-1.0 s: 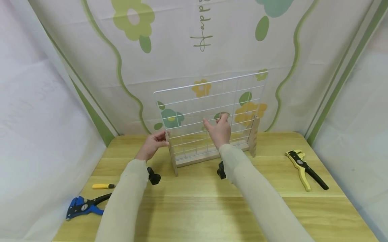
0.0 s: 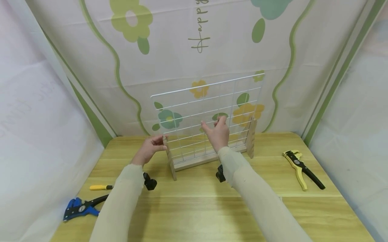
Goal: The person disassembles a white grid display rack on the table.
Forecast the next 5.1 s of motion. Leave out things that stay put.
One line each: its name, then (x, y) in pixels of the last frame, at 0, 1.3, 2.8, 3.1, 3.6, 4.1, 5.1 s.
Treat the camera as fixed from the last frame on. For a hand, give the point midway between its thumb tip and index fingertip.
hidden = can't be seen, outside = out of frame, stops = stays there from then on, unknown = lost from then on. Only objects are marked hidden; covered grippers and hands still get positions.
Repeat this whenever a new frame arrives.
white wire grid panel: (210, 122) (209, 127) (208, 131) (208, 131) (207, 131) (208, 130) (208, 126)
wooden slotted rack stand: (212, 158) (210, 164) (210, 168) stops
left hand: (167, 142) (164, 150) (162, 156) stops
right hand: (209, 121) (207, 127) (207, 131) (207, 130) (206, 130) (207, 129) (208, 126)

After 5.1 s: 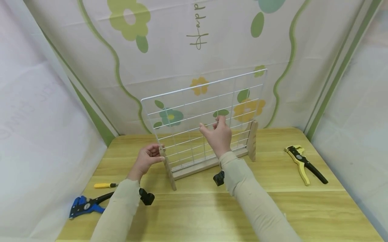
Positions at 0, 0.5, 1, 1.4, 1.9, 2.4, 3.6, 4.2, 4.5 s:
white wire grid panel: (208, 123) (208, 122) (208, 122) (208, 121) (208, 119) (208, 118) (208, 114) (207, 111) (207, 110)
right hand: (208, 123) (208, 122) (208, 121) (208, 120) (207, 119) (207, 117) (207, 114) (207, 111) (207, 110)

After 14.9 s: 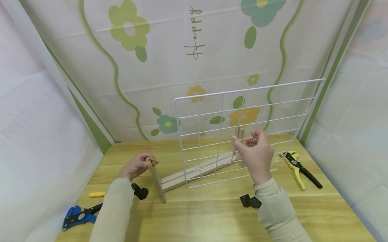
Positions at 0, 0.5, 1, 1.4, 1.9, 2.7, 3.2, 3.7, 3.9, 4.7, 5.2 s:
white wire grid panel: (242, 139) (243, 142) (243, 145) (243, 146) (242, 148) stops
wooden slotted rack stand: (199, 173) (192, 174) (182, 175) (175, 176) (168, 178) (160, 180) (155, 181) (155, 180) (155, 180) (158, 181) (158, 182)
left hand: (149, 164) (139, 166) (125, 173) (117, 180) (110, 187) (101, 192) (96, 195) (96, 195) (97, 196) (102, 201) (101, 202)
right hand: (243, 137) (244, 140) (244, 143) (245, 144) (243, 145) stops

